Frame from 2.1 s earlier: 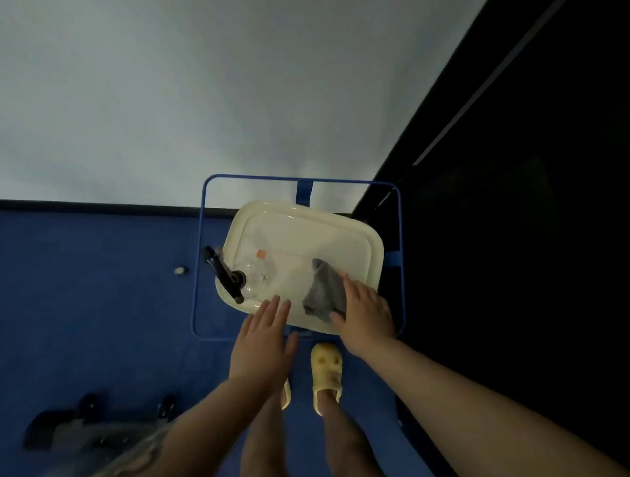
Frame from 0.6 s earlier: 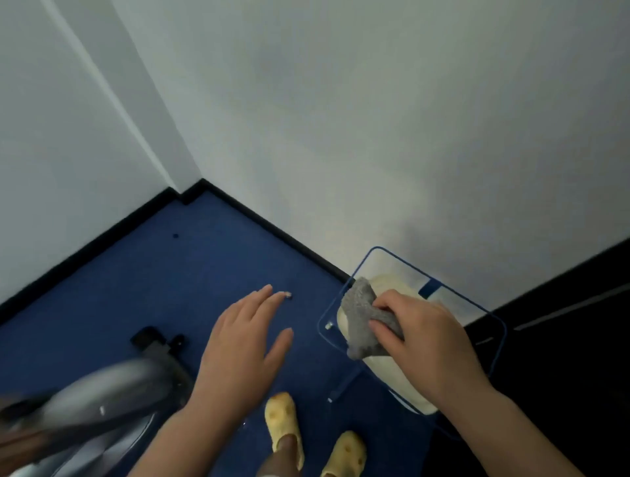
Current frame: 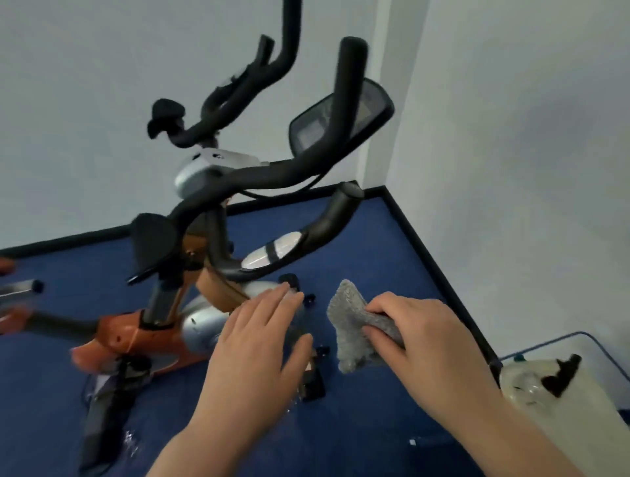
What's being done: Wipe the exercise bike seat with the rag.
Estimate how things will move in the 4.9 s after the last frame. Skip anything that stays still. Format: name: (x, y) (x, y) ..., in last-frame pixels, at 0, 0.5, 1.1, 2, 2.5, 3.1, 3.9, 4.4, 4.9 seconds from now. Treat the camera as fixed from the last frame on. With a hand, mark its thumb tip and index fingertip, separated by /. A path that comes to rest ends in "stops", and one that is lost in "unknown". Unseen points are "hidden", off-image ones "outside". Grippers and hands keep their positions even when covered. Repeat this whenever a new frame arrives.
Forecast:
gray rag: (356, 328) (109, 406) (12, 389) outside outside outside outside outside outside
left hand: (310, 337)/(303, 296) (17, 422)/(18, 366) outside outside outside outside outside outside outside
right hand: (368, 334)/(371, 326) (111, 409)/(115, 398) (14, 388)/(4, 375) outside outside outside outside outside outside

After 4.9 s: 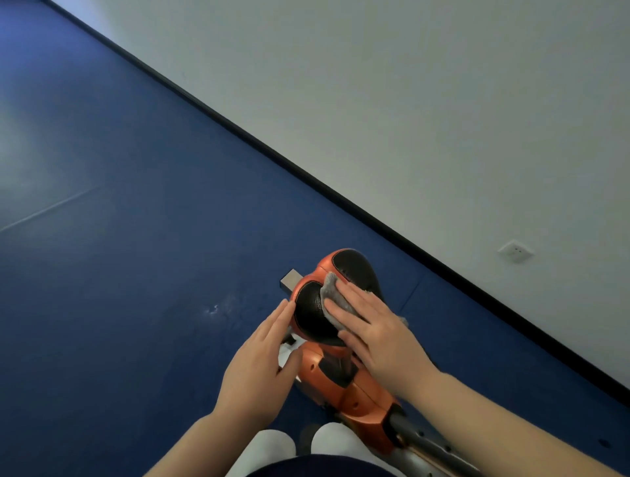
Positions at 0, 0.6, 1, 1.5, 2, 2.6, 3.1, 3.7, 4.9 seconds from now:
gray rag: (336, 298) (308, 288) (309, 294) (366, 318) (408, 352) (380, 310) (394, 325) (366, 276) (344, 266)
left hand: (306, 343)/(297, 292) (308, 344)/(299, 297) (310, 331)/(302, 285) (340, 325)/(340, 286) (333, 333)/(340, 292) (354, 299)/(352, 265) (345, 288)/(341, 258) (339, 285)/(335, 258) (331, 298)/(318, 271)
right hand: (340, 329)/(325, 296) (306, 314)/(298, 286) (309, 324)/(303, 287) (361, 356)/(362, 316) (400, 382)/(406, 345) (375, 332)/(375, 300) (393, 334)/(396, 294) (367, 291)/(360, 256) (328, 245)/(325, 258)

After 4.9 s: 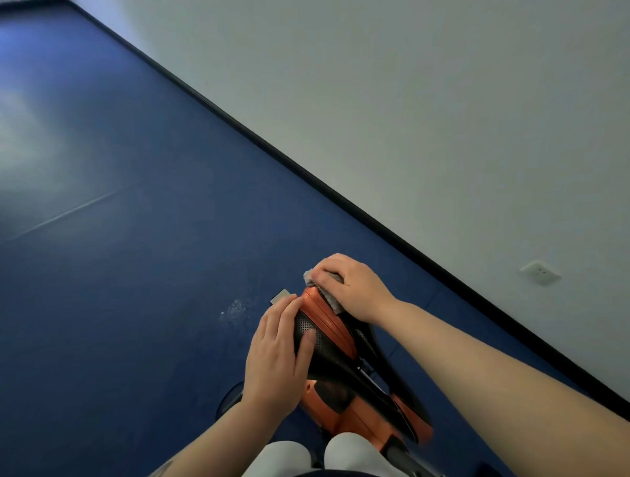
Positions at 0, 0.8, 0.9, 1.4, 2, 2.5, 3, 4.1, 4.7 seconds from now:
gray rag: (330, 292) (345, 278) (355, 298) (365, 330) (363, 322) (395, 360) (399, 371) (442, 420) (357, 382)
left hand: (311, 329)/(302, 297) (313, 327)/(314, 291) (321, 314)/(328, 281) (328, 309)/(339, 282) (327, 317)/(342, 293) (328, 320)/(345, 295) (326, 319)/(345, 295) (344, 314)/(373, 304) (340, 310)/(367, 306)
right hand: (313, 270)/(310, 283) (339, 258)/(329, 274) (355, 276)/(346, 280) (377, 308)/(373, 303) (370, 307)/(375, 309) (364, 338)/(379, 319) (391, 378)/(400, 353) (438, 412)/(476, 455) (353, 360)/(376, 420)

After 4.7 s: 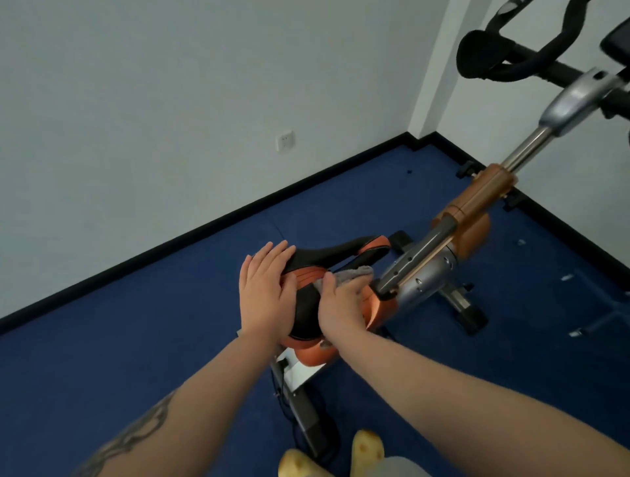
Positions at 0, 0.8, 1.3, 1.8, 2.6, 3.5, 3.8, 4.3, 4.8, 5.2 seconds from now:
gray rag: (346, 277) (334, 289) (330, 265) (306, 272) (306, 294) (310, 305) (296, 291) (310, 299) (258, 286) (265, 297)
left hand: (290, 269)/(294, 245) (285, 270)/(293, 250) (285, 249)/(300, 241) (286, 248)/(303, 242) (286, 248)/(304, 242) (307, 267)/(333, 280) stops
right hand: (332, 273)/(374, 273) (322, 281)/(360, 277) (305, 271)/(338, 250) (287, 281)/(312, 257) (287, 303)/(328, 281) (296, 300)/(334, 303) (272, 292)/(310, 284) (296, 303)/(334, 299) (255, 261)/(263, 305) (269, 270)/(268, 318)

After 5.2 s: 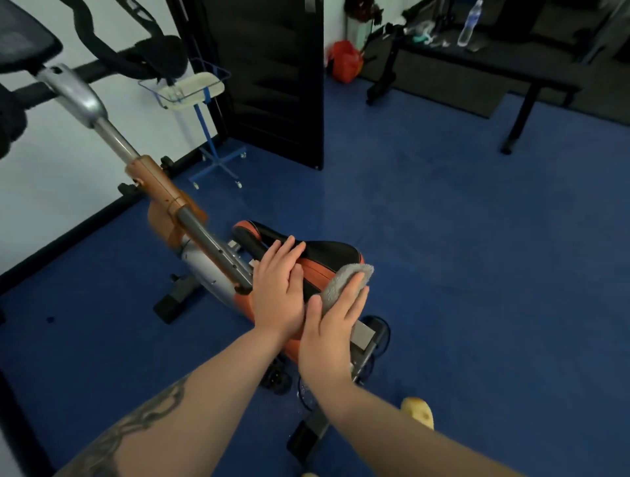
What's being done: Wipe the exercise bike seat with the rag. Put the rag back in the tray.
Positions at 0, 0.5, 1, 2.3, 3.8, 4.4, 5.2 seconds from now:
gray rag: (344, 282) (329, 251) (329, 265) (467, 125) (313, 30) (266, 14) (196, 14)
left hand: (296, 261)/(304, 240) (296, 259)/(303, 238) (296, 268)/(281, 247) (434, 150)/(408, 137) (292, 41)/(277, 41) (250, 23)/(238, 24) (175, 22)/(167, 24)
right hand: (314, 294)/(362, 268) (328, 265)/(320, 239) (329, 278)/(308, 245) (467, 130)/(450, 113) (313, 32)/(302, 25) (266, 15)/(254, 9) (195, 14)/(188, 11)

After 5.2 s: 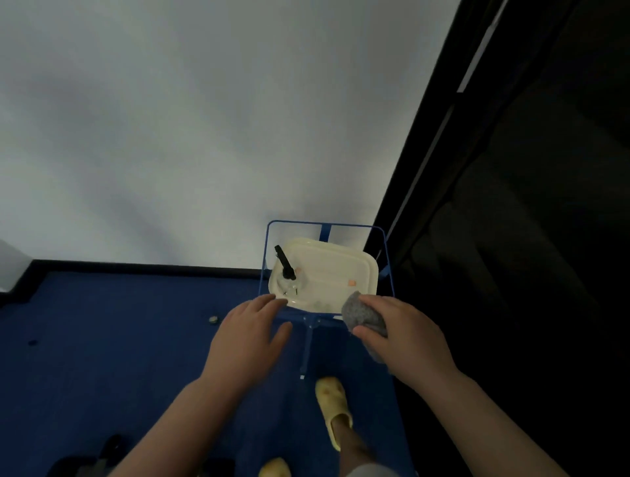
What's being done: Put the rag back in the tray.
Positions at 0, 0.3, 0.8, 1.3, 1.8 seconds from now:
gray rag: (362, 318) (345, 271) (336, 287) hidden hidden
left hand: (290, 320)/(288, 293) (290, 283)/(285, 269) (295, 284)/(292, 276) (272, 282)/(265, 275) (258, 298)/(250, 291)
right hand: (354, 324)/(357, 289) (343, 276)/(343, 259) (335, 291)/(338, 281) (293, 258)/(296, 253) (280, 266)/(290, 264)

